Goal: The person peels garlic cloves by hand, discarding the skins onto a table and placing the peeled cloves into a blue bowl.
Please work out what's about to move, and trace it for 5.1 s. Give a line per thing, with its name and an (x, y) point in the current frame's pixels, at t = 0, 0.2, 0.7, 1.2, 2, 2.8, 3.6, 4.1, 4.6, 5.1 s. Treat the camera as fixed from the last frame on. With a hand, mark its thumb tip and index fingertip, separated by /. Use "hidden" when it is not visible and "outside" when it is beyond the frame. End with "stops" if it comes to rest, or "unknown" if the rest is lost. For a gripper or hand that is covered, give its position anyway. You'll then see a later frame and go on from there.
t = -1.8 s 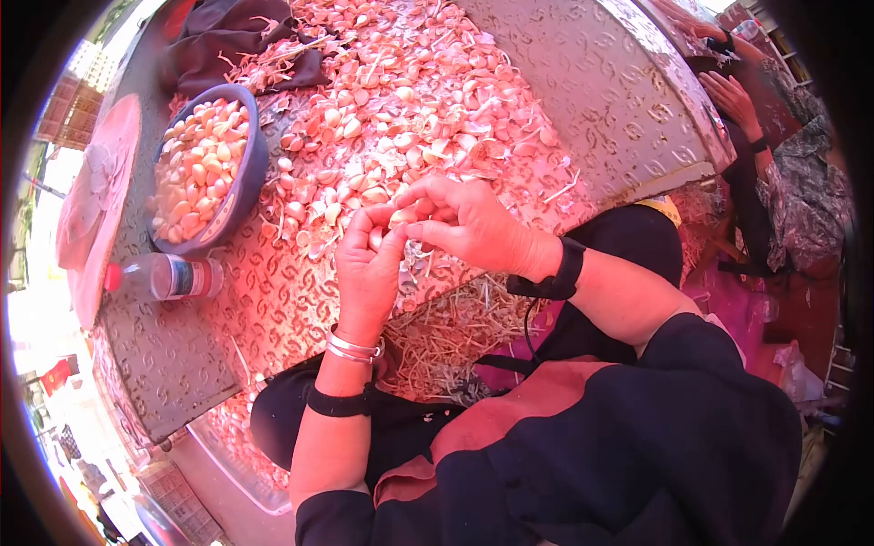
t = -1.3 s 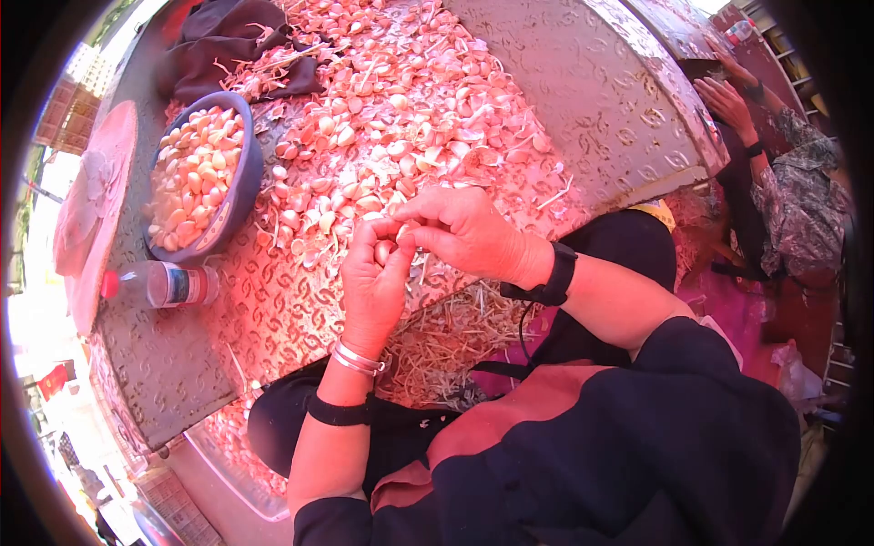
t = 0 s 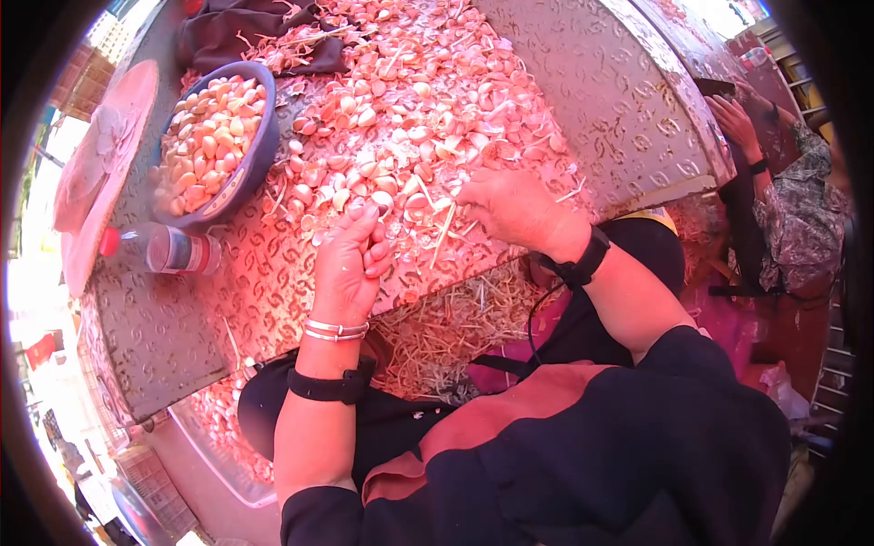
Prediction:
handful of garlic cloves: (371, 246) hidden hidden hidden (402, 253) (401, 232) (409, 237) (408, 247) (413, 249) (422, 257)
dry garlic stem: (444, 233) (444, 233) (437, 220) (454, 262) stops
left hand: (369, 208)/(377, 211) (420, 245)/(426, 238) (412, 230)/(419, 222) (414, 223)/(421, 222) (394, 207)/(409, 210) (424, 215)/(426, 214) (398, 200)/(406, 200) (410, 204)/(424, 201) (417, 210)/(427, 208) (435, 218)/(436, 215)
right hand: (475, 206)/(467, 197) (488, 192)/(487, 186) (458, 190)/(450, 182) (457, 186)/(451, 179) (472, 209)/(466, 198) (442, 208)/(436, 207) (502, 179)/(492, 167) (472, 183)/(466, 175) (448, 197)/(438, 193) (446, 218)/(441, 219)

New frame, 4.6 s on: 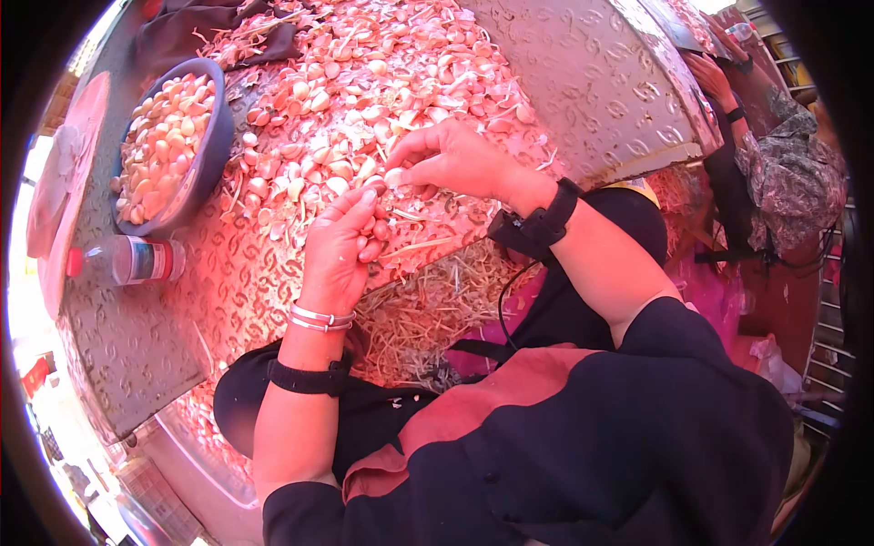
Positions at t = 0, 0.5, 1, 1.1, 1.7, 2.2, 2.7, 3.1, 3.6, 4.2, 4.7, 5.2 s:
handful of garlic cloves: (367, 236) (377, 244) (524, 503) (524, 518) (509, 545) (295, 484) hidden hidden hidden hidden hidden hidden
garlic clove: hidden hidden hidden hidden hidden hidden hidden hidden hidden (388, 235) (442, 342) outside
left hand: (369, 194)/(380, 191) (387, 202)/(390, 198) (534, 536)/(566, 522) outside outside (262, 461)/(274, 451) (197, 438)/(191, 433) (282, 320)/(278, 298) (371, 201)/(364, 195) (380, 239)/(384, 228) outside (524, 543)/(565, 501)
right hand: (401, 178)/(392, 175) (399, 201)/(395, 202) (432, 164)/(423, 157) (428, 168)/(418, 160) (434, 151)/(428, 140) (377, 193)/(355, 183) (379, 188)/(371, 180) (402, 161)/(387, 160) (408, 157)/(396, 161) (393, 175)/(386, 173) (376, 169)/(370, 164) (369, 155)/(373, 159)

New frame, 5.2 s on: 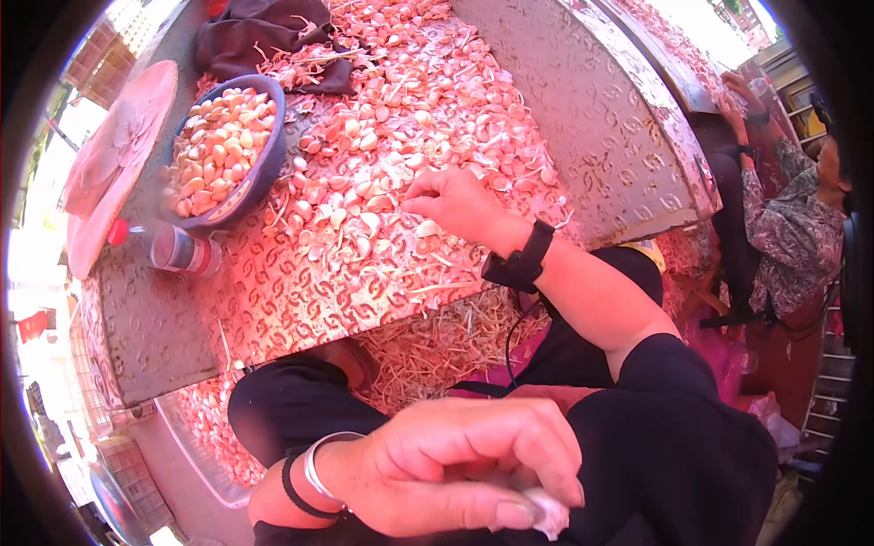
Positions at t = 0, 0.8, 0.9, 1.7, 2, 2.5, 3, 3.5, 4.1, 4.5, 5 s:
long pale garlic clove: hidden hidden hidden (451, 381) (428, 326) (410, 281) hidden hidden hidden hidden hidden
pointed garlic clove: hidden hidden hidden hidden hidden hidden hidden (417, 231) (419, 261) (427, 262) (437, 264)
left hand: (517, 495)/(549, 468) (376, 227)/(396, 235) (377, 226)/(388, 234) (387, 228)/(402, 229) (397, 231)/(416, 244) (386, 228)/(424, 239) (411, 235)/(422, 240) (418, 229)/(422, 235) (406, 254)/(421, 254) outside/(563, 528) (423, 252)/(441, 255)
right hand: (410, 200)/(413, 203) (406, 200)/(390, 181) (426, 225)/(416, 218) (484, 373)/(439, 360) outside (446, 237)/(437, 203) (490, 190)/(487, 173) (420, 237)/(423, 227) (474, 159)/(464, 167) (503, 186)/(499, 179) (494, 190)/(492, 184)

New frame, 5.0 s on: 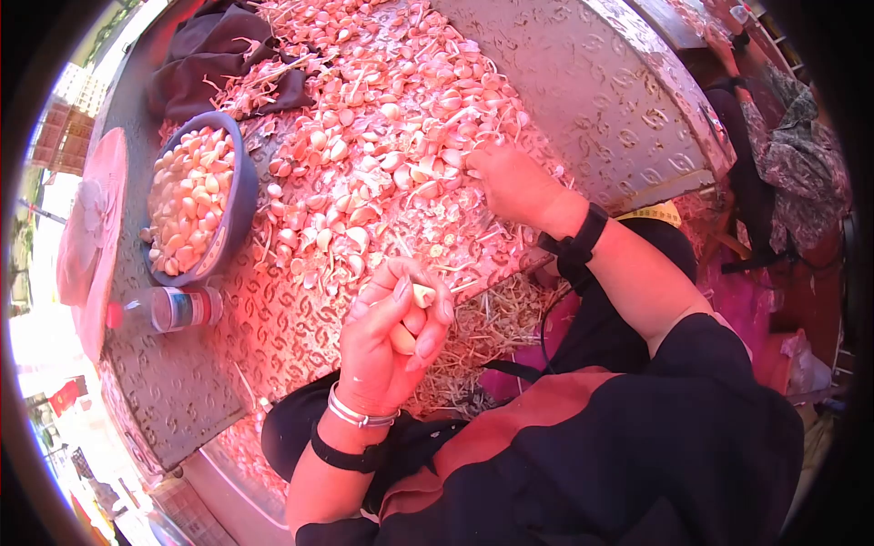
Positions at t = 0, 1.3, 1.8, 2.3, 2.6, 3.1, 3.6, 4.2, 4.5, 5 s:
handful of garlic cloves: (406, 332) hidden (462, 428) (414, 331) (398, 297) (398, 284) (397, 279) (388, 274) (384, 271) (377, 267)
left hand: (404, 286)/(425, 283) (403, 241)/(406, 238) (498, 433)/(525, 429) outside (385, 259)/(407, 268) (386, 242)/(395, 239) (396, 246)/(404, 229) (403, 228)/(400, 226) (388, 223)/(386, 220) (369, 229)/(378, 217)
right hand: (481, 176)/(478, 169) (415, 236)/(383, 230) (444, 185)/(423, 187) (431, 199)/(400, 176) (416, 209)/(391, 184) (490, 146)/(481, 132) (459, 192)/(449, 176) (416, 227)/(398, 208) (399, 228)/(393, 228) (417, 226)/(397, 206)

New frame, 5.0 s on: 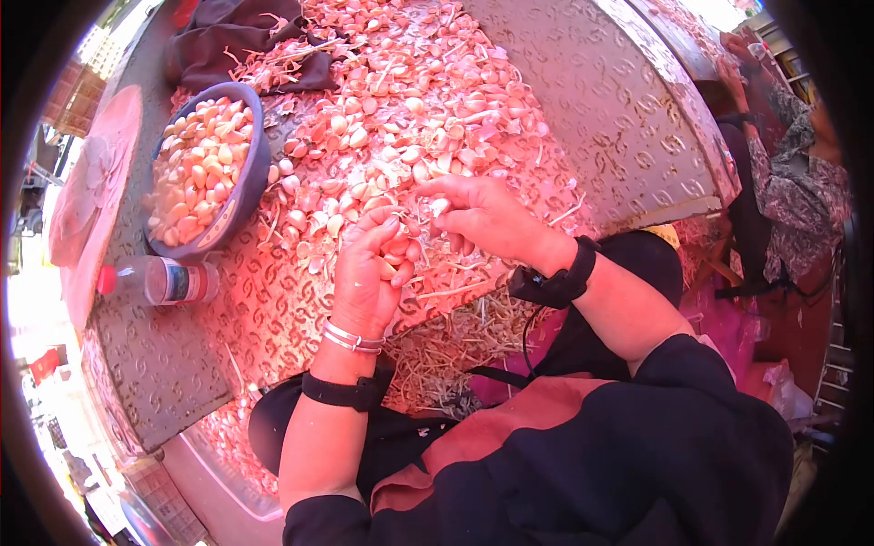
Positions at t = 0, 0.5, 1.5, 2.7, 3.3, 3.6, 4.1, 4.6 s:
handful of garlic cloves: (393, 257) (401, 257) (416, 258) hidden hidden hidden hidden hidden
left hand: (390, 218)/(400, 207) (444, 237)/(447, 230) (406, 211)/(419, 221) (218, 446)/(222, 443) (260, 453)/(260, 446) (418, 322)/(385, 289) (498, 410)/(485, 362) (427, 294)/(417, 269)
right hand: (438, 220)/(420, 198) (453, 245)/(427, 210) (428, 229)/(407, 187) (472, 308)/(448, 289) (442, 288)/(437, 229) (414, 295)/(399, 241) (498, 366)/(470, 344) (477, 145)/(483, 110)

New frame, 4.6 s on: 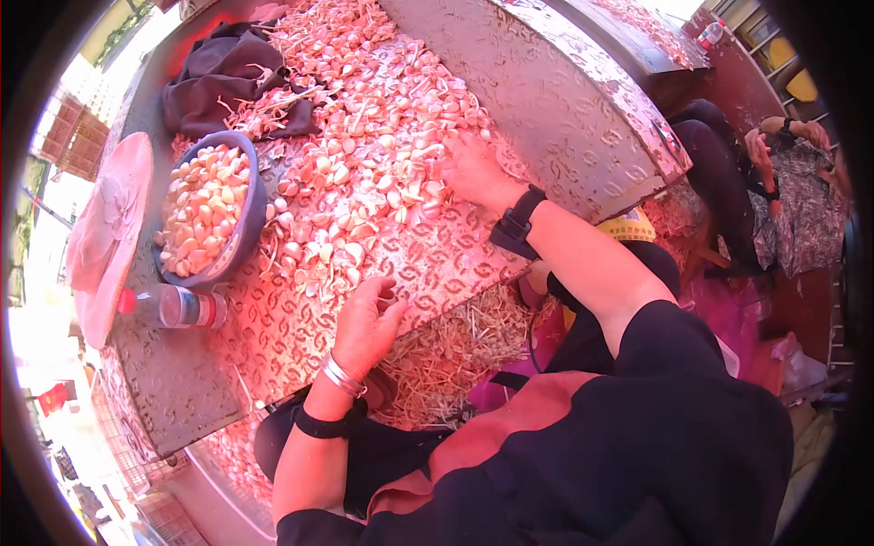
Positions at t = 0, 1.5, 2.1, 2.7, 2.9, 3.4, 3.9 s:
plump garlic clove: hidden (396, 251) (401, 267) hidden hidden hidden (367, 284)
left hand: (406, 303)/(397, 282) (391, 251)/(396, 243) (391, 268)/(401, 247) (379, 272)/(384, 254) (379, 270)/(382, 253) (391, 245)/(385, 240) (358, 247)/(369, 256)
right hand: (443, 170)/(446, 139) (405, 254)/(396, 241) (448, 295)/(445, 290) (416, 218)/(406, 203) (406, 232)/(391, 215) (392, 238)/(385, 237) (442, 237)/(444, 239)

